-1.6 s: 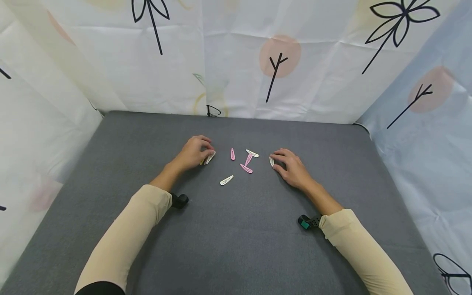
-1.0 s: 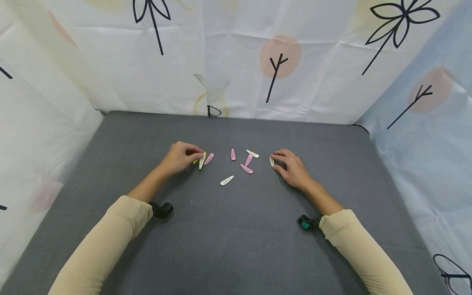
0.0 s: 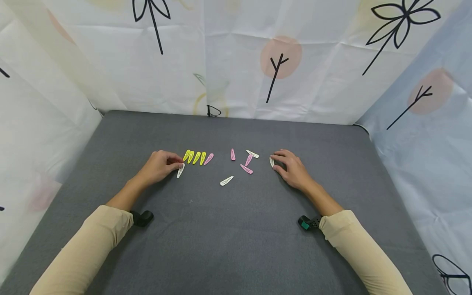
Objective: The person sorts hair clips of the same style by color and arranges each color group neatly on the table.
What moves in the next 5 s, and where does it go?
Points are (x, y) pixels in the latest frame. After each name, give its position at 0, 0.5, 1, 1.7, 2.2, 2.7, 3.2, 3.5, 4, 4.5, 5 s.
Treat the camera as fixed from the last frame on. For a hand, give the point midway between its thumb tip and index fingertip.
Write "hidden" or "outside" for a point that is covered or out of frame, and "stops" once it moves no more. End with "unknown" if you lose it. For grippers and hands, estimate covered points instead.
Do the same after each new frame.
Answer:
left hand: (180, 165) (180, 166) (184, 164) (216, 177) (224, 180) (225, 179) (225, 177) (225, 177) (226, 177) (227, 177) (225, 174)

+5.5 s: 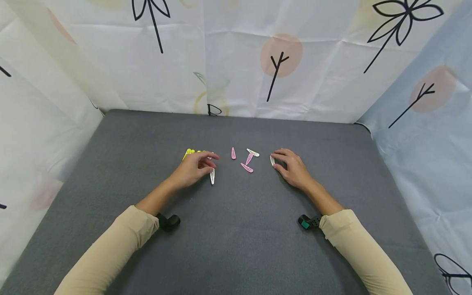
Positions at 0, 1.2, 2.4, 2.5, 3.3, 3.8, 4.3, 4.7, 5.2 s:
white snap hair clip: (212, 176) (185, 170) stops
left hand: (214, 165) (187, 157) (188, 158) (188, 158) (213, 147) (237, 143) (246, 144) stops

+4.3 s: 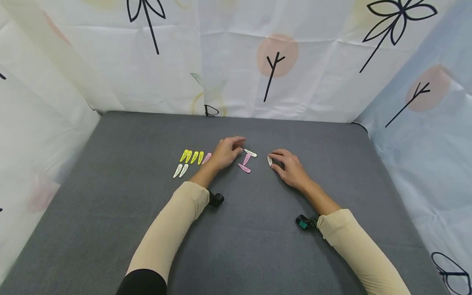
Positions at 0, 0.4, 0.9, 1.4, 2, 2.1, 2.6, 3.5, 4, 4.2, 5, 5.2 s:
white snap hair clip: (251, 152) (251, 152) (251, 153) (252, 153) (250, 152) (249, 151) (245, 148) (217, 155) (204, 166) (199, 169) (198, 174) (197, 174)
left hand: (243, 144) (245, 146) (246, 146) (246, 147) (243, 148) (243, 147) (237, 144) (210, 153) (196, 165) (191, 168) (191, 173) (196, 171)

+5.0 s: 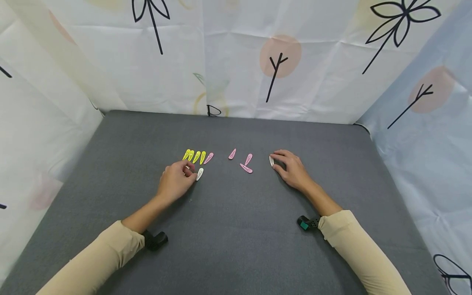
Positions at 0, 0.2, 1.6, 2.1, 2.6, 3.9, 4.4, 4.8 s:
left hand: (193, 173) (198, 171) (191, 172) (193, 172) (212, 171) (252, 175) stops

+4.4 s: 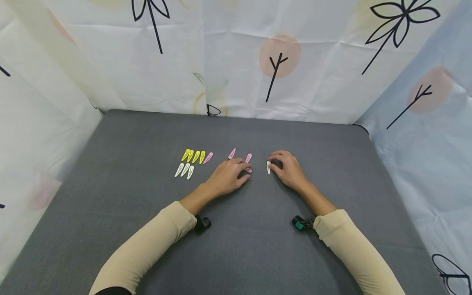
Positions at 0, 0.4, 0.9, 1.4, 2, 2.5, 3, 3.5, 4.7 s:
white snap hair clip: (268, 167) (267, 169) (267, 170) (266, 171) (265, 172) (259, 177) (257, 181) (257, 181) (246, 182)
left hand: (250, 172) (250, 172) (262, 181) (267, 185) (262, 186) (258, 185) (259, 183) (259, 180) (248, 177)
right hand: (268, 163) (267, 163) (259, 157) (251, 155) (250, 156) stops

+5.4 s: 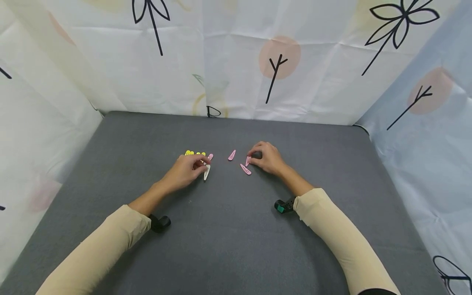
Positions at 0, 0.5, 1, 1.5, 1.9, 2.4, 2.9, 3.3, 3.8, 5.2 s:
white snap hair clip: (206, 172) (198, 173) stops
left hand: (207, 167) (198, 168) (198, 169) (198, 171) (198, 173) (198, 173) (192, 174) (191, 174) (191, 173) (209, 157)

